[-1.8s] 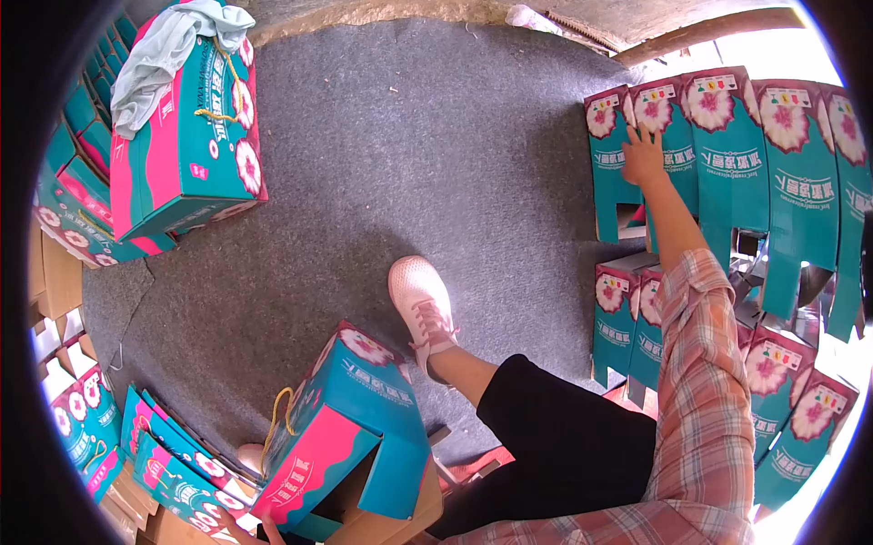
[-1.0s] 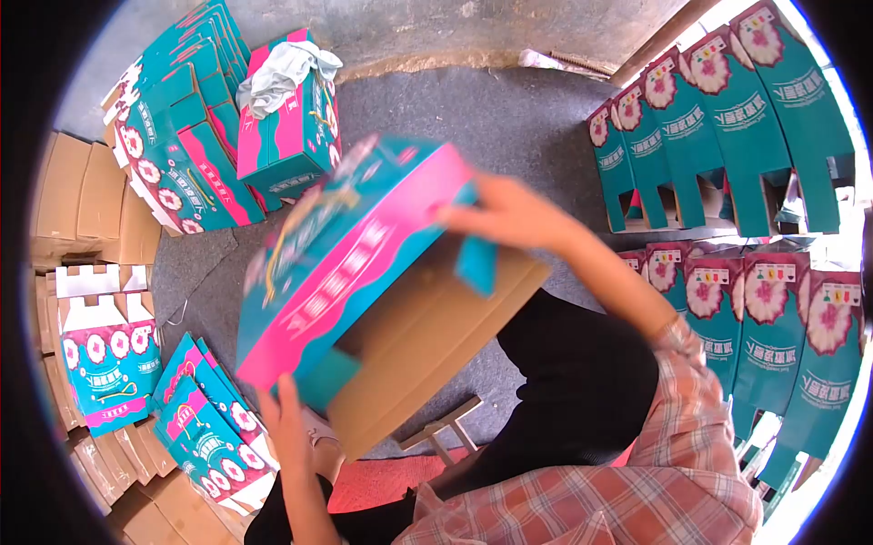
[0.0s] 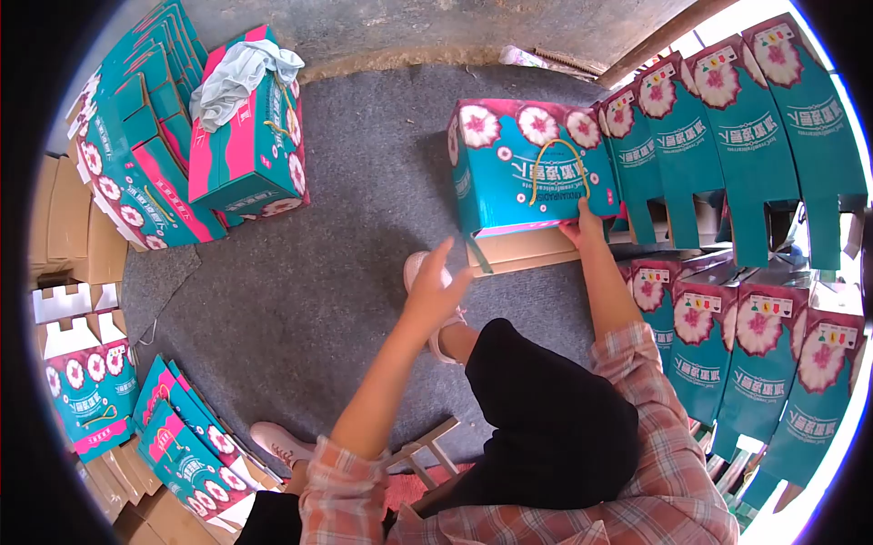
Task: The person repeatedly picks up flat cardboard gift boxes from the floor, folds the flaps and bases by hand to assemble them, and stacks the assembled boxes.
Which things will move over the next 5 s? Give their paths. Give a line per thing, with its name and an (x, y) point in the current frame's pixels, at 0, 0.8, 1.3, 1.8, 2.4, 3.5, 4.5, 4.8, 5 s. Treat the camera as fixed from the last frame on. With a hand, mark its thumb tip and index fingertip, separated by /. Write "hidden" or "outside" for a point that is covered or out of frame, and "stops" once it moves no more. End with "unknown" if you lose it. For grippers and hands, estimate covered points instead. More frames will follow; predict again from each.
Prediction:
teal and pink cardboard gift box: (532, 180) (517, 321) stops
teal and pink cardboard gift box: (188, 466) (188, 466) (188, 466) (188, 466) (208, 475) (157, 482) (235, 386) (261, 408) (268, 419)
left hand: (469, 270)/(447, 238) outside outside (281, 512)/(280, 508) (258, 506)/(260, 504) outside (269, 544)/(215, 539) (318, 532)/(277, 533) (344, 538)/(297, 531)
right hand: (579, 192)/(573, 199) (506, 378)/(449, 365) (338, 505)/(340, 461) (305, 514)/(301, 462) (324, 517)/(321, 454) outside/(179, 516) (222, 436)/(217, 403) (235, 453)/(215, 419) (263, 459)/(246, 424)

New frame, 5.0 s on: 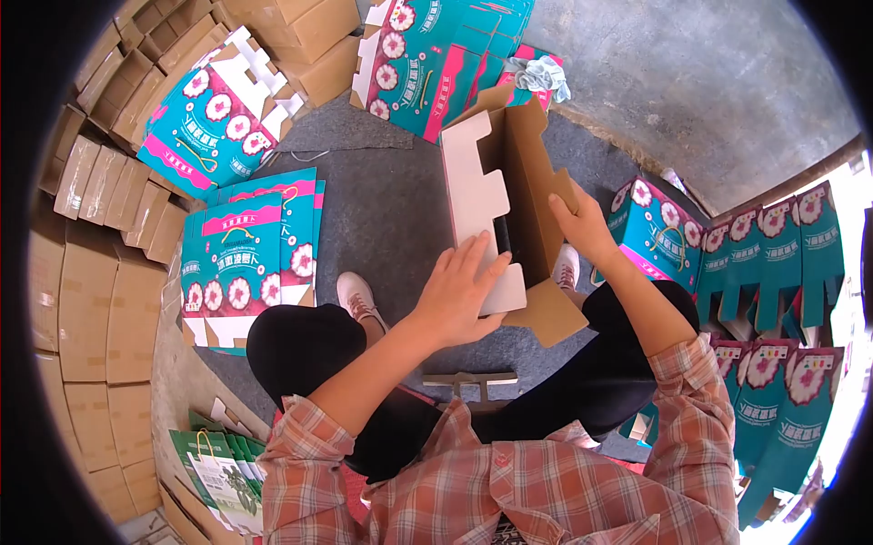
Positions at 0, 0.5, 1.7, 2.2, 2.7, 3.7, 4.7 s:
teal and pink cardboard gift box: (507, 211) (540, 217) (542, 229) (548, 216) (529, 219) (472, 215) (460, 214)
left hand: (497, 308)/(508, 252) (537, 303)/(544, 249) (504, 302)/(506, 271) (504, 315)/(501, 305) (501, 295)/(495, 272) (441, 264)/(431, 245) (443, 270)/(433, 237)
right hand: (553, 193)/(552, 178) (574, 220)/(572, 198) (570, 226)/(562, 221) (577, 221)/(574, 201) (560, 116)/(550, 118) (525, 152)/(523, 171) (508, 224)/(496, 199)

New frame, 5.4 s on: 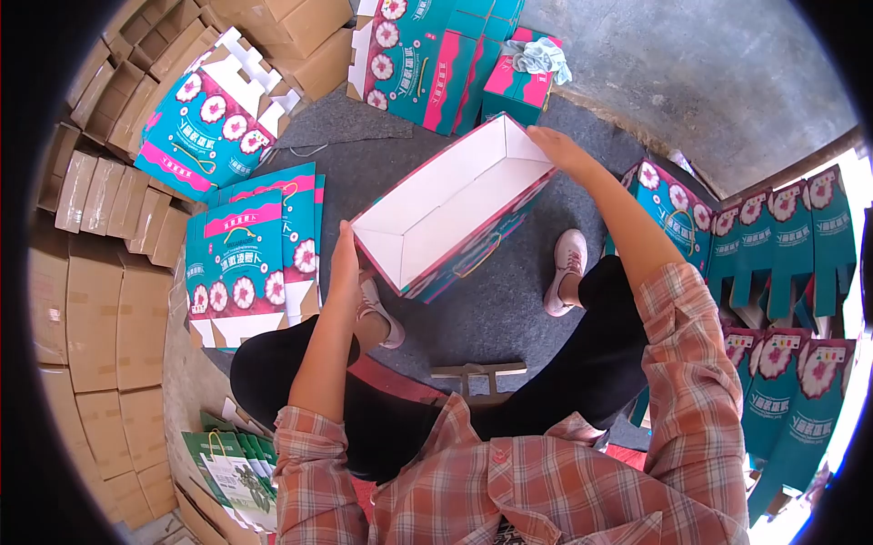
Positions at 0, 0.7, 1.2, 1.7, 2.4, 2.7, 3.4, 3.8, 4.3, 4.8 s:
teal and pink cardboard gift box: (453, 207) (460, 164) (468, 182) (489, 233) (487, 231) (490, 235) (487, 240) (489, 238) (488, 237) (535, 214)
left hand: (342, 217)/(361, 226) (378, 242)/(376, 215) (351, 243)/(372, 241) (405, 256)/(396, 241) (444, 263)/(413, 255) (431, 266)/(410, 259) (425, 259)/(418, 243) (420, 270)/(389, 240) (430, 270)/(418, 266) (467, 244)/(446, 221)
right hand: (528, 122)/(532, 125) (588, 135)/(571, 143) (573, 148)/(557, 161) (568, 169)/(559, 170) (542, 150)/(546, 160) (538, 159)/(554, 145) (537, 218)/(522, 179) (555, 179)/(575, 177) (546, 220)/(563, 199) (595, 199)/(612, 170)

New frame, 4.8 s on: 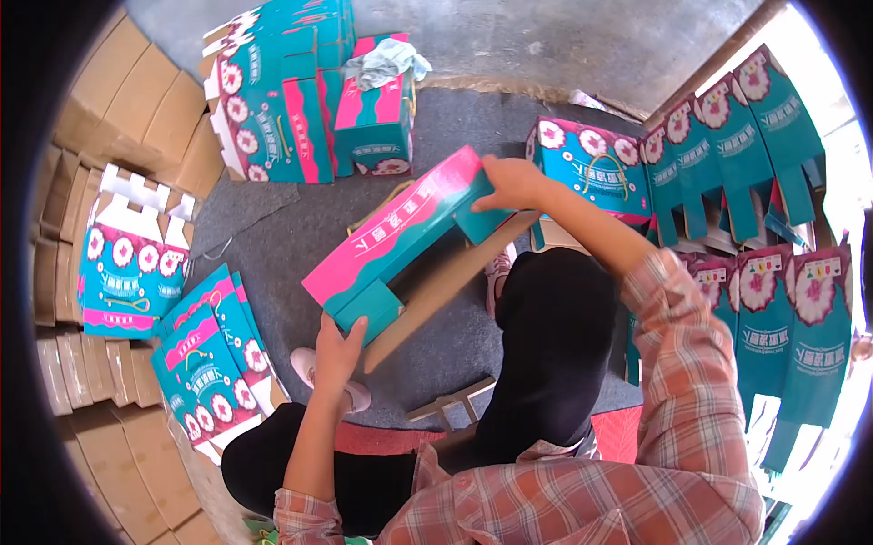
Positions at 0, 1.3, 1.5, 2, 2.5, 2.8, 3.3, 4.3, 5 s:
teal and pink cardboard gift box: (420, 252) (601, 172) stops
left hand: (362, 316)/(337, 298) (514, 232)/(506, 224) (443, 312)/(437, 285) unknown
right hand: (479, 206)/(490, 163) (634, 243)/(640, 233) (612, 286)/(576, 277) unknown

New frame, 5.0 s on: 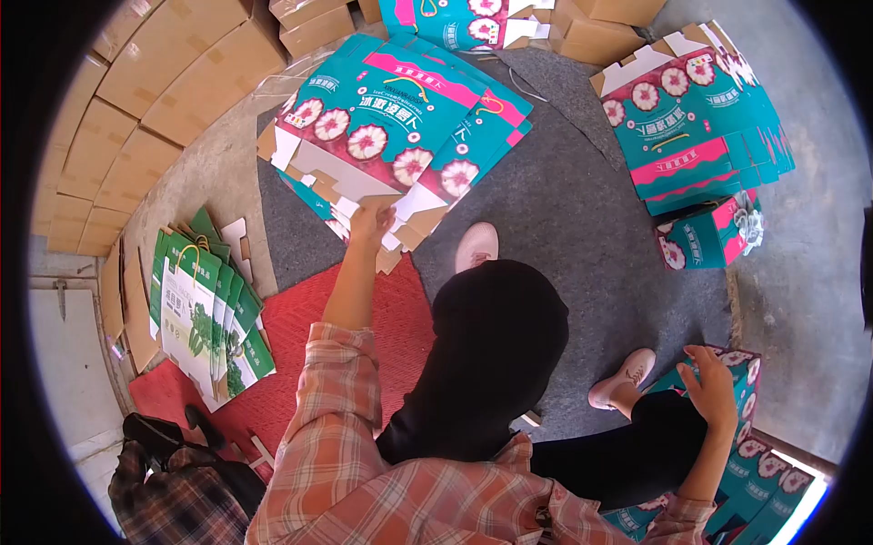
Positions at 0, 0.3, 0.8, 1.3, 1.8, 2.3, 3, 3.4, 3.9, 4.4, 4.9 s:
teal and pink cardboard gift box: (375, 125) (352, 81) (655, 208) (674, 283) (684, 284) (675, 307) (672, 313) (676, 301) (674, 295) (648, 292) (625, 261)
left hand: (379, 194)/(383, 194) (379, 105)/(383, 109) (705, 341)/(700, 320) (708, 340)/(690, 294) (684, 342)/(723, 297) (653, 399)/(679, 364) (634, 399)/(658, 393) (666, 389)/(683, 358) (660, 406)/(680, 377) (607, 362)/(634, 353) (637, 280)/(632, 226)
right hand: (685, 363)/(692, 346) (702, 373)/(710, 356) (774, 335)/(740, 284) (716, 350)/(700, 341) (731, 336)/(718, 326) (723, 354)/(721, 342) (721, 364)/(718, 353) (719, 369)/(713, 353) (725, 373)/(709, 351) (753, 348)/(720, 335) (703, 330)/(716, 306)

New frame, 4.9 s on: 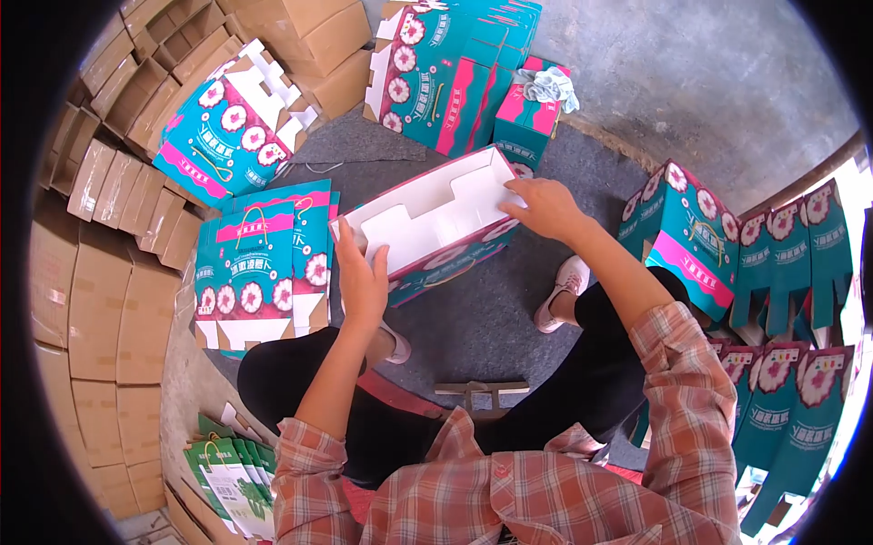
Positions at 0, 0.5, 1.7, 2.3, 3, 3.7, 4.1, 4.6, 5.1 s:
teal and pink cardboard gift box: (430, 225) (425, 219) (464, 290) (455, 220) (468, 264) (467, 262) (470, 257) (478, 264) (468, 267)
left hand: (382, 242)/(349, 217) (411, 265)/(396, 235) (382, 277)/(385, 286) (342, 258)/(366, 262) (394, 264)/(378, 252) (414, 283)/(398, 254) (414, 289)/(403, 266) (392, 292)/(381, 270) (406, 284)/(391, 273)
right hand: (503, 211)/(507, 181) (480, 228)/(464, 201) (514, 210)/(509, 224) (565, 180)/(545, 196) (509, 232)/(533, 230) (525, 256)/(536, 249) (517, 226)/(529, 224) (535, 204)/(542, 205) (525, 256)/(515, 215)

